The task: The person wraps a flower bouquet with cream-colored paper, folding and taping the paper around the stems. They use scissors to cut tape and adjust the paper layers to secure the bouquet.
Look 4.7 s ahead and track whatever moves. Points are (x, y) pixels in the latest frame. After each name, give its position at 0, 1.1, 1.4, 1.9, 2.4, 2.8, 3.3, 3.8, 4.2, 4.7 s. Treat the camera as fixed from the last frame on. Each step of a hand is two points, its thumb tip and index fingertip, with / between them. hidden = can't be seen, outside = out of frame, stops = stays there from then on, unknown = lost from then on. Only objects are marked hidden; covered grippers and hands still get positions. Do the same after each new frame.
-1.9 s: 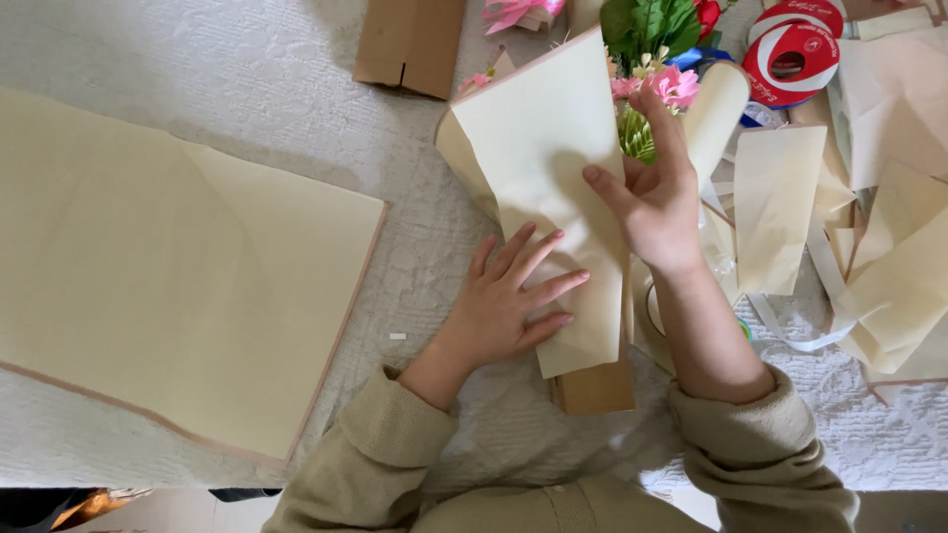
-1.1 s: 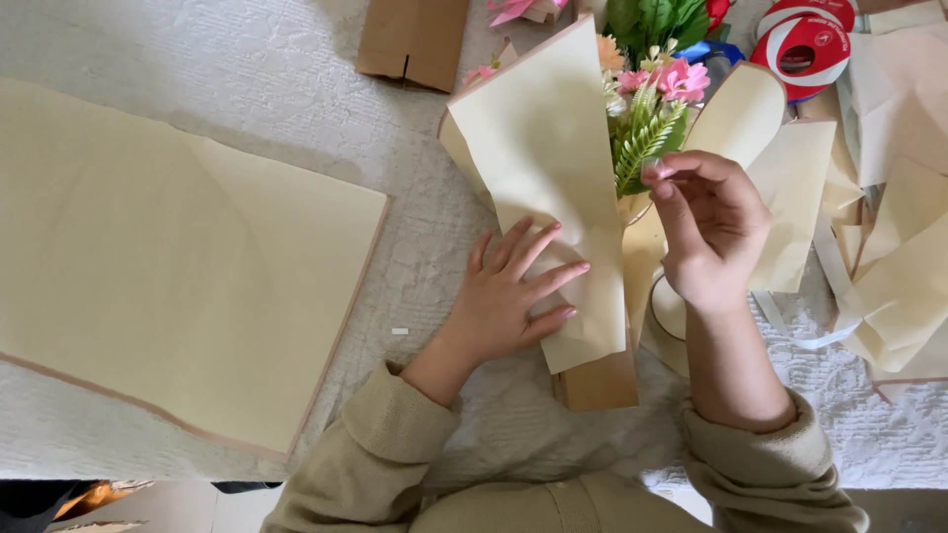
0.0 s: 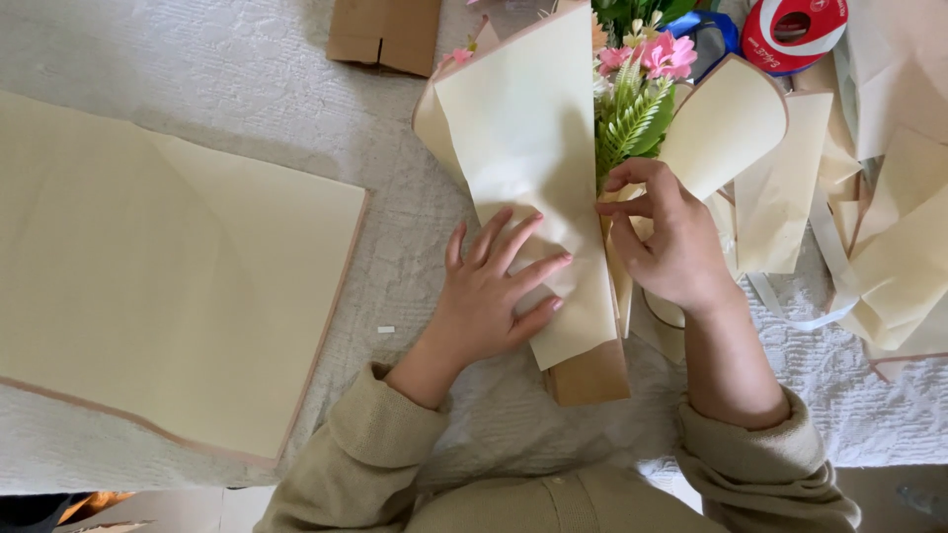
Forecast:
small piece of clear tape: (601, 200) (543, 218) (533, 226) (519, 219) (499, 223) (510, 236) (509, 236) (512, 239) (512, 238) hidden
left hand: (560, 298)/(566, 259) (563, 301)/(562, 264) (560, 296)/(532, 243) (514, 228)/(508, 223) (488, 228)/(479, 223) (512, 244)/(505, 232) (502, 238)/(494, 227) (510, 241)/(499, 231) (514, 235)/(500, 230) (516, 235)/(499, 230)
right hand: (626, 219)/(614, 178) (552, 229)/(554, 206) (545, 232)/(549, 208) (535, 230)/(544, 208) (525, 244)/(522, 222) (525, 249)/(518, 233) (539, 254)/(524, 228) (539, 253)/(526, 234) stops

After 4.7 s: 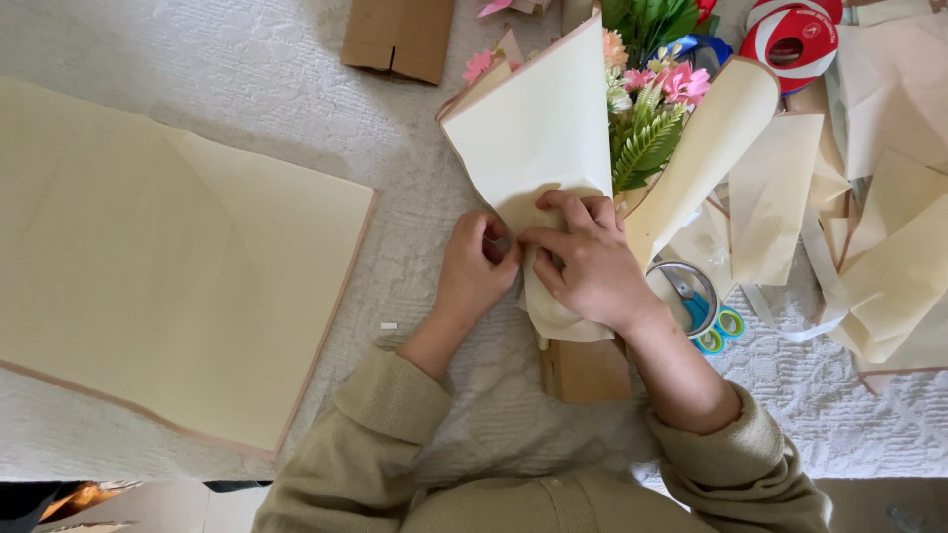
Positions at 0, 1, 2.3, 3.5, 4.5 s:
flower bouquet wrapped in cream paper: (582, 190) (588, 186) (620, 183) (612, 192) (603, 191)
left hand: (519, 239)/(502, 233) (524, 231)/(504, 233) (511, 129)/(507, 126) (609, 255)/(619, 195) (596, 262)/(594, 229)
right hand: (542, 256)/(527, 242) (534, 254)/(528, 195) (636, 218)/(624, 183) (624, 220)/(623, 203) (615, 233)/(612, 228)

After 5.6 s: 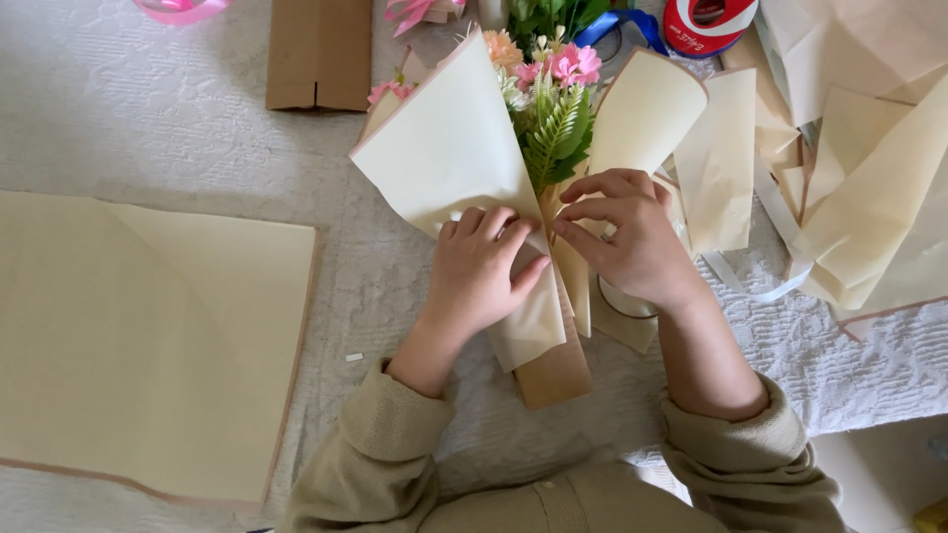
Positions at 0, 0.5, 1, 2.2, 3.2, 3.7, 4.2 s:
left hand: (538, 260)/(532, 226) (538, 259)/(529, 225) (539, 259)/(531, 225) (539, 254)/(539, 246) (538, 256)/(536, 245) (537, 253)/(539, 239) (536, 254)/(531, 253)
right hand: (564, 230)/(563, 226) (550, 242)/(546, 234) (561, 240)/(562, 230) (549, 235)/(550, 223) (560, 235)/(562, 233) stops

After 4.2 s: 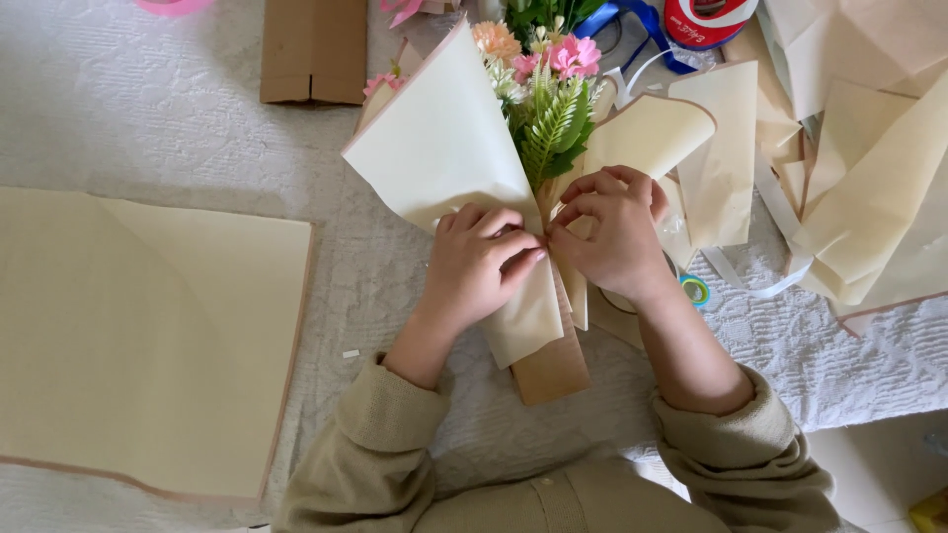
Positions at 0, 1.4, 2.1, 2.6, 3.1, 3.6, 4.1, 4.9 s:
flower bouquet wrapped in cream paper: (529, 185) (517, 189) (493, 191) (504, 187) (518, 145) (549, 149) (535, 155) (495, 202)
folded cream paper offcut: (718, 160) (718, 160) (718, 160) (718, 160) (718, 160) hidden hidden (675, 268)
long white ribbon strip: hidden (650, 167) (650, 167) (650, 167) (650, 167) hidden hidden (733, 241)
left hand: (534, 250)/(529, 249) (530, 257)/(522, 248) (514, 245)/(496, 247) (519, 244)/(451, 255) (532, 237)/(464, 211) (541, 253)/(472, 197) (538, 257)/(474, 199) (500, 281)/(429, 217)
right hand: (559, 232)/(563, 231) (540, 221)/(540, 219) (528, 238)/(512, 211) (511, 245)/(530, 214) (534, 228)/(556, 150) (557, 254)/(558, 230) (573, 247)/(578, 223) (534, 259)/(584, 160)

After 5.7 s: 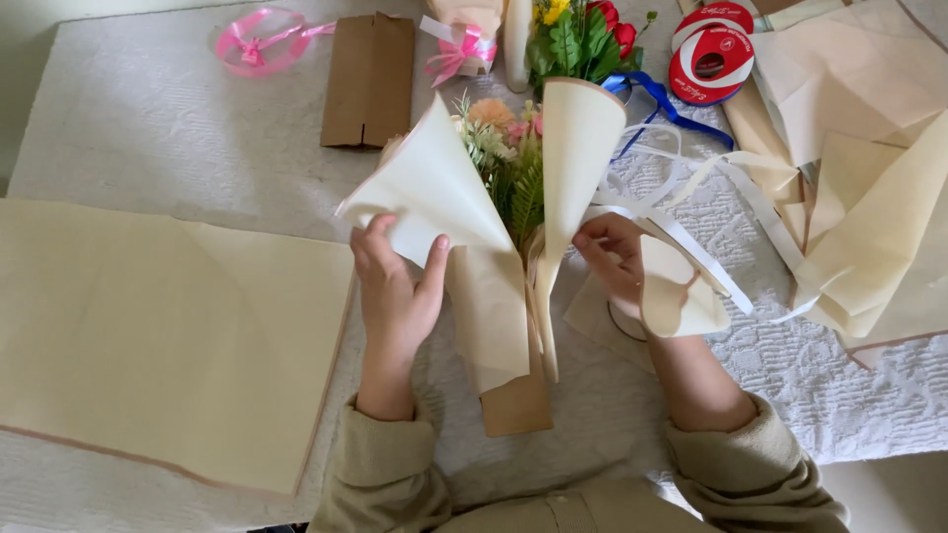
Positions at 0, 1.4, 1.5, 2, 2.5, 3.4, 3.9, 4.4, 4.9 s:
flower bouquet wrapped in cream paper: (507, 244) (489, 238) (489, 239) (489, 240) (491, 240) (483, 244) (484, 243) (486, 244) (507, 236)
folded cream paper offcut: (678, 292) (647, 327) (646, 326) (639, 323) (645, 314) (635, 305) (660, 295) (777, 294) (712, 251)
long white ribbon strip: (684, 241) (650, 240) (649, 240) (640, 248) (660, 247) (643, 239) (653, 236) (614, 199) (614, 199)
left hand: (447, 241)/(399, 216) (377, 100)/(378, 124) (359, 108)/(357, 115) (514, 245)/(467, 158) (511, 274)/(487, 235) (513, 287)/(494, 237) (502, 270)/(497, 248) (501, 272)/(504, 261) (540, 299)/(548, 285)
right hand: (573, 241)/(575, 245) (481, 342)/(469, 307) (479, 345)/(470, 299) (516, 319)/(516, 258) (527, 290)/(518, 245) (501, 278)/(500, 230) (531, 264)/(541, 206) (670, 210)/(651, 219) (630, 289)/(618, 266)

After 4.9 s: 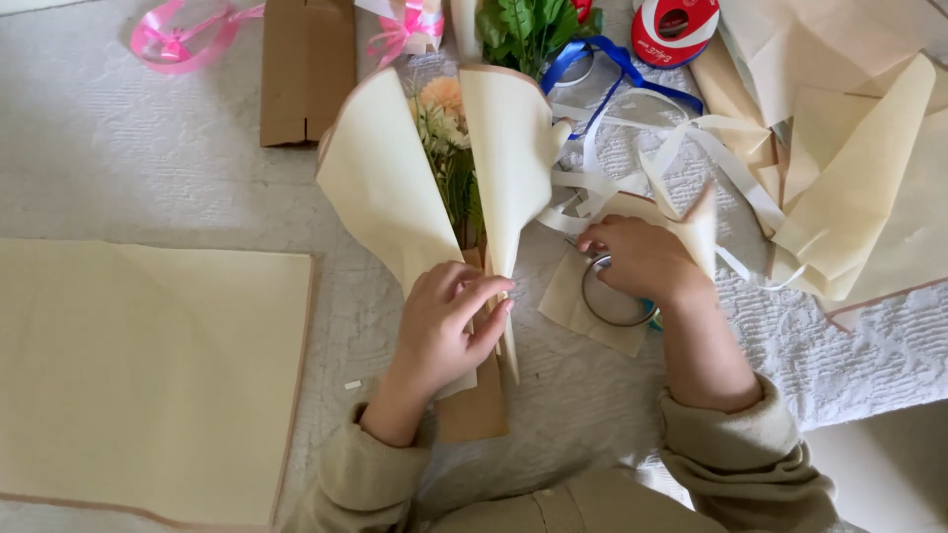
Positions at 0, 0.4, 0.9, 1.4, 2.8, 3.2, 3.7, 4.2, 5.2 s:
thin white tape roll: (619, 289) (565, 282) (537, 305) (529, 303) (524, 304) (524, 306) (526, 311) (521, 309) (530, 319)
folded cream paper offcut: (684, 230) (689, 234) (593, 240) stops
left hand: (505, 301)/(512, 286) (529, 326)/(524, 293) (497, 306)/(508, 292) (499, 301)/(505, 288) (506, 313)/(509, 289) (519, 323)/(518, 297) (505, 319)/(511, 292) (519, 327)/(530, 305) (519, 318)/(529, 295)
right hand: (603, 275)/(590, 251) (594, 277)/(592, 262) (592, 306)/(578, 293) (576, 307)/(556, 306) (573, 307)/(546, 312) (567, 315)/(547, 323) (573, 322)/(569, 325) (560, 319)/(549, 329) (573, 310)/(553, 333)

